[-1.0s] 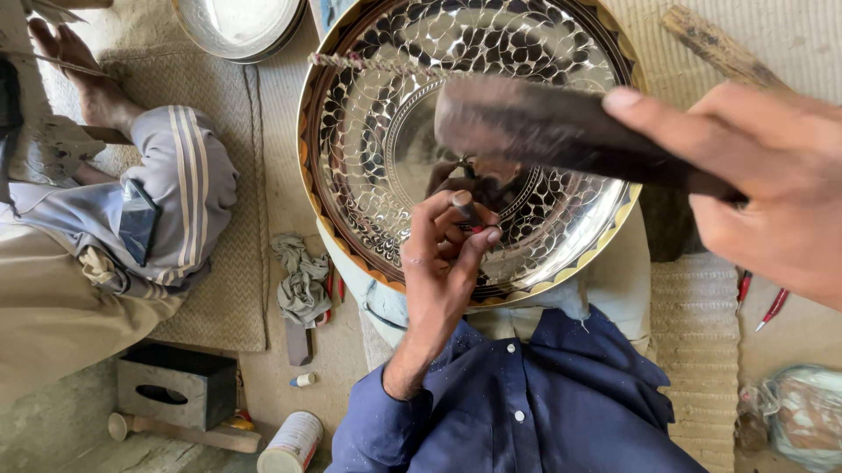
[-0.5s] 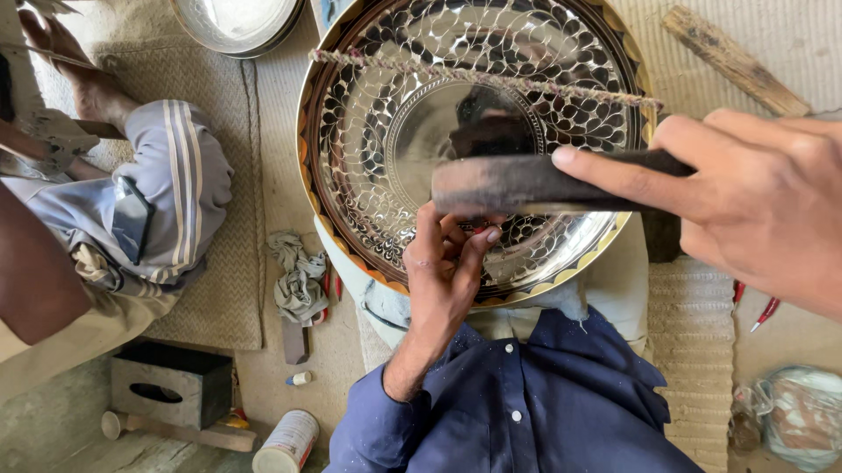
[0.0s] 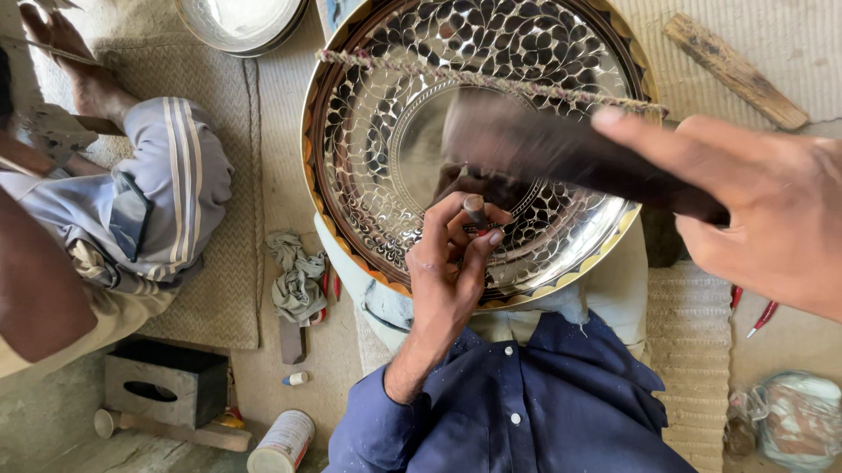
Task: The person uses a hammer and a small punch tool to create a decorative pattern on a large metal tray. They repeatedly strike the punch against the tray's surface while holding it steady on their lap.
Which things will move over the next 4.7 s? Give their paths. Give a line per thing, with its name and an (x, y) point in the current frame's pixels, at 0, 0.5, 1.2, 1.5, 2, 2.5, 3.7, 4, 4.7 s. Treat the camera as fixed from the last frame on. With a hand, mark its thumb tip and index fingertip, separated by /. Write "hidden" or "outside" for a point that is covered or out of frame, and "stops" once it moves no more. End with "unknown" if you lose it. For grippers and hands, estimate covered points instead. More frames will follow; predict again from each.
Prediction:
dark wooden mallet stick: (585, 156) (585, 163) (593, 179) (757, 231) (758, 307) (772, 395) (739, 284) (680, 279) (711, 270)
small metal punch with red band: (475, 217) (480, 214) (479, 216) (441, 207) (533, 275) (533, 289) (542, 279) stops
left hand: (491, 228)/(474, 195) (490, 232)/(473, 191) (492, 228)/(477, 193) (460, 233)/(441, 182) (514, 294)/(569, 262) (509, 306)/(567, 286) (523, 298)/(581, 268) stops
right hand: (667, 191)/(595, 109) (691, 203)/(597, 141) (694, 208)/(617, 146) (657, 266)/(709, 236) (653, 348)/(715, 300) (685, 361)/(712, 358) (682, 320)/(749, 281) (691, 317)/(743, 271) (704, 315)/(746, 259)

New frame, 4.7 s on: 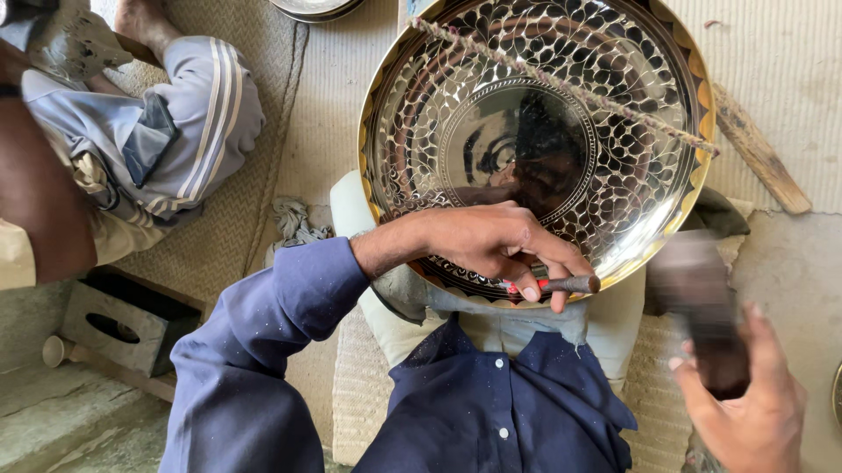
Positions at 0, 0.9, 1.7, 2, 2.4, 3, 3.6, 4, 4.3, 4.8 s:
dark wooden mallet stick: (704, 315) (719, 315) (696, 297) (758, 329) (772, 386) (656, 270) (642, 261) (653, 264) (685, 254) (701, 248)
small metal punch with red band: (558, 285) (554, 286) (547, 235) (552, 263) (555, 264) (562, 249) (556, 253) (559, 253) stops
left hand: (535, 300)/(595, 282) (532, 305)/(594, 287) (529, 270)/(571, 226) (532, 282)/(584, 252) (530, 287)/(584, 254) (539, 282)/(582, 239) (540, 281)/(580, 238) (542, 281)/(582, 240) stops
right hand: (687, 358)/(741, 309) (674, 359)/(737, 304) (622, 332)/(674, 313) (679, 343)/(770, 322) (704, 347)/(728, 344) (670, 328)/(700, 271) (678, 306)/(722, 247) (680, 306)/(737, 236) (677, 307)/(724, 244) (675, 316)/(725, 238)

